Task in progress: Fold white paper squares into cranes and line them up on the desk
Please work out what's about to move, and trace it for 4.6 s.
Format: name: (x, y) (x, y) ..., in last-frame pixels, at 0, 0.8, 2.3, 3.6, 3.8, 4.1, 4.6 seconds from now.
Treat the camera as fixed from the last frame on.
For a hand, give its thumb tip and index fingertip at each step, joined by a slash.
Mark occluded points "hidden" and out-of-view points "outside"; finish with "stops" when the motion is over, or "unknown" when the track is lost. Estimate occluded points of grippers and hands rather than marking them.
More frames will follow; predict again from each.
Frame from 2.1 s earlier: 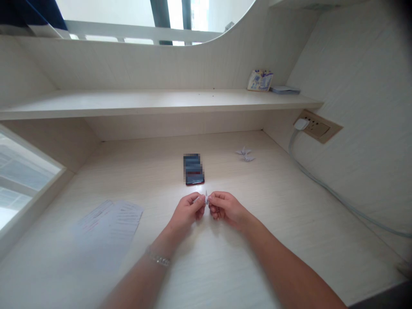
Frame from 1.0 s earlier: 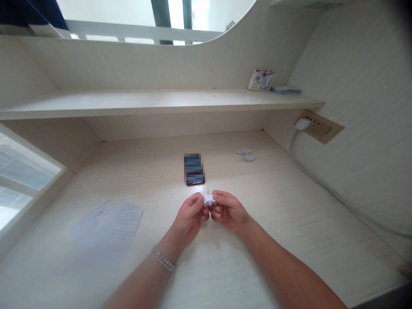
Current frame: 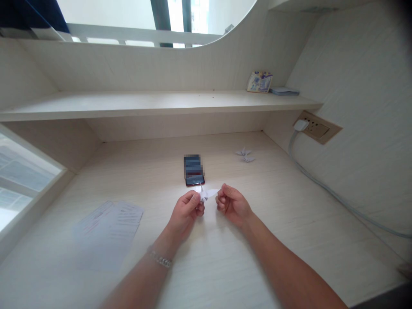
white paper crane: (205, 195) (209, 197) (209, 194) (237, 173) (250, 169) (250, 165) (250, 165)
left hand: (200, 195)/(199, 204) (206, 196)/(205, 205) (200, 194)/(201, 200) (211, 200)/(209, 205) stops
right hand: (224, 185)/(223, 196) (213, 192)/(215, 198) (219, 187)/(218, 195) (242, 173)/(240, 174) (255, 168)/(253, 169) (255, 166)/(254, 166) (255, 166)/(254, 165)

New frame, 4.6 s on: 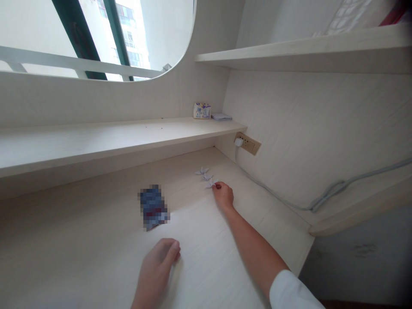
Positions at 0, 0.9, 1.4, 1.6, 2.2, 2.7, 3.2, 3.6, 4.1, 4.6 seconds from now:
white paper square with writing: outside outside outside outside outside (161, 265) stops
left hand: (181, 245)/(179, 251) (164, 266)/(162, 261) outside outside outside (149, 267)/(153, 264) (144, 268)/(148, 259) (143, 270)/(147, 268) (141, 270)/(149, 269) (140, 270)/(148, 265)
right hand: (215, 186)/(214, 185) (180, 236)/(176, 237) (179, 248)/(178, 243) (179, 249)/(178, 244) (168, 266)/(165, 260) (178, 243)/(175, 244) (176, 248)/(176, 242) (177, 245)/(175, 245) (178, 245)/(178, 250) (178, 242)/(178, 249)

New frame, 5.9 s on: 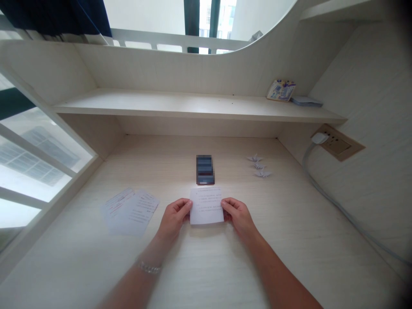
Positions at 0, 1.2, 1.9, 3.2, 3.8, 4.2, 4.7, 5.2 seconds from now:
white paper square with writing: (207, 206) (217, 195) (207, 207) (215, 215) (212, 211) stops
left hand: (193, 203)/(197, 204) (194, 204)/(194, 202) (196, 209)/(197, 206) (209, 230)/(215, 228) (204, 211)/(199, 203) (202, 211)/(199, 204) (203, 210)/(201, 210) (205, 208)/(201, 210)
right hand: (222, 202)/(220, 207) (227, 202)/(225, 205) (227, 210)/(219, 203) (229, 226)/(222, 224) (225, 211)/(226, 206) (224, 211)/(226, 207) (225, 210)/(226, 211) (225, 210)/(220, 208)

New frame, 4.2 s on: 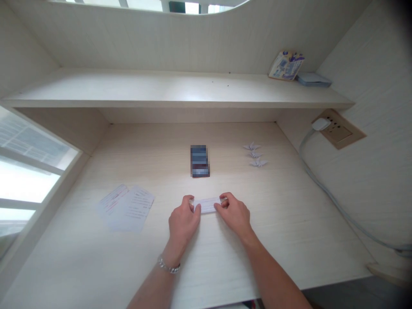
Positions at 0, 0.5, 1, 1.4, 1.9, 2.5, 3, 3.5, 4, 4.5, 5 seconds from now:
left hand: (197, 206)/(194, 199) (198, 205)/(196, 205) (199, 204)/(196, 204) (198, 204)/(194, 204) (197, 203)/(192, 204) (197, 203)/(193, 208) (198, 203)/(193, 207) (198, 204)/(193, 206) (198, 204)/(194, 208) (199, 205)/(195, 207) (192, 226)/(200, 214)
right hand: (218, 205)/(220, 200) (219, 204)/(220, 204) (219, 204)/(214, 201) (219, 203)/(215, 201) (219, 203)/(215, 201) (219, 203)/(215, 200) (219, 202)/(216, 199) (219, 203)/(217, 199) (219, 203)/(218, 199) (207, 217)/(201, 209) (200, 230)/(201, 212)

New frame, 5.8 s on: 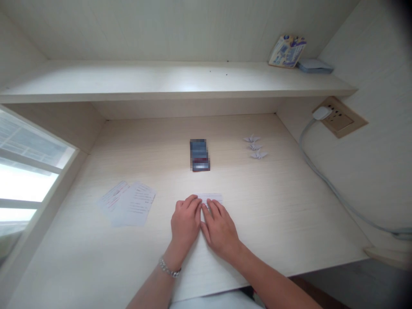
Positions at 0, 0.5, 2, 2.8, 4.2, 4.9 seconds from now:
left hand: (200, 207)/(202, 201) (202, 208)/(204, 201) (210, 224)/(214, 210) (197, 227)/(197, 212) (216, 211)/(213, 210) (203, 196)/(201, 196)
right hand: (203, 222)/(203, 205) (212, 226)/(216, 205) (217, 230)/(222, 209) (205, 230)/(206, 211) (219, 201)/(215, 202) (212, 201)/(210, 201)

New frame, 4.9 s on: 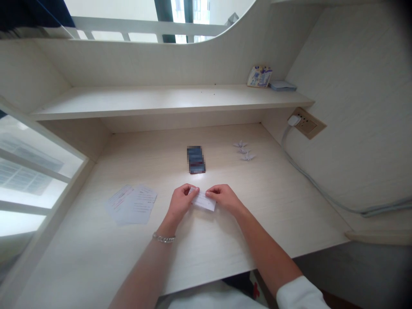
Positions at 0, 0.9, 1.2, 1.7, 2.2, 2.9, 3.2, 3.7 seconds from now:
white paper square with writing: (204, 201) (202, 200) (202, 197) (199, 195) (203, 191) (201, 191) (201, 191) (199, 195)
left hand: (199, 190)/(198, 192) (199, 192)/(200, 193) (196, 190)/(196, 191) (191, 187)/(192, 188) (187, 184)/(189, 187) (197, 191)/(195, 193) stops
right hand: (207, 195)/(206, 196) (205, 193)/(203, 195) (209, 191)/(206, 193) (215, 188)/(213, 189) (211, 185)/(212, 187) (209, 188)/(210, 187) (209, 189)/(210, 188) (208, 191)/(206, 189)

